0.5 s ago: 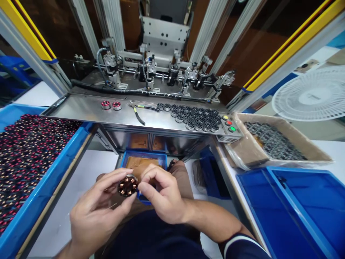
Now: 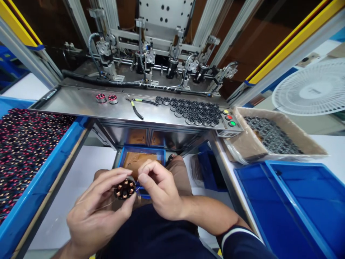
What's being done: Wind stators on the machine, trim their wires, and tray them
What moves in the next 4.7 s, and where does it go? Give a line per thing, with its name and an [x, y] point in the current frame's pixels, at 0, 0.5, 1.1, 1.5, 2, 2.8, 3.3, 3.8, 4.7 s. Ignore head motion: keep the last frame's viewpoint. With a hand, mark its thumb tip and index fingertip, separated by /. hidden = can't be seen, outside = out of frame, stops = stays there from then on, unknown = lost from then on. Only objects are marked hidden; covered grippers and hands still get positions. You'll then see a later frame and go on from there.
copper-wound black stator: [125, 189] [122, 188] [118, 184] [122, 187] [122, 193] [127, 197] [129, 189] [126, 185] [130, 188]
left hand: [131, 193]/[128, 176] [128, 192]/[123, 176] [124, 187]/[119, 170] [127, 191]/[124, 174] [129, 198]/[127, 179] [131, 204]/[133, 179] [138, 195]/[132, 174] [134, 194]/[119, 167] [93, 214]/[106, 181]
right hand: [140, 177]/[143, 180] [139, 173]/[143, 172] [133, 188]/[137, 187] [136, 182]/[140, 186] [136, 199]/[132, 194] [135, 216]/[134, 195] [146, 200]/[142, 197] [141, 187]/[137, 187] [143, 181]/[142, 185]

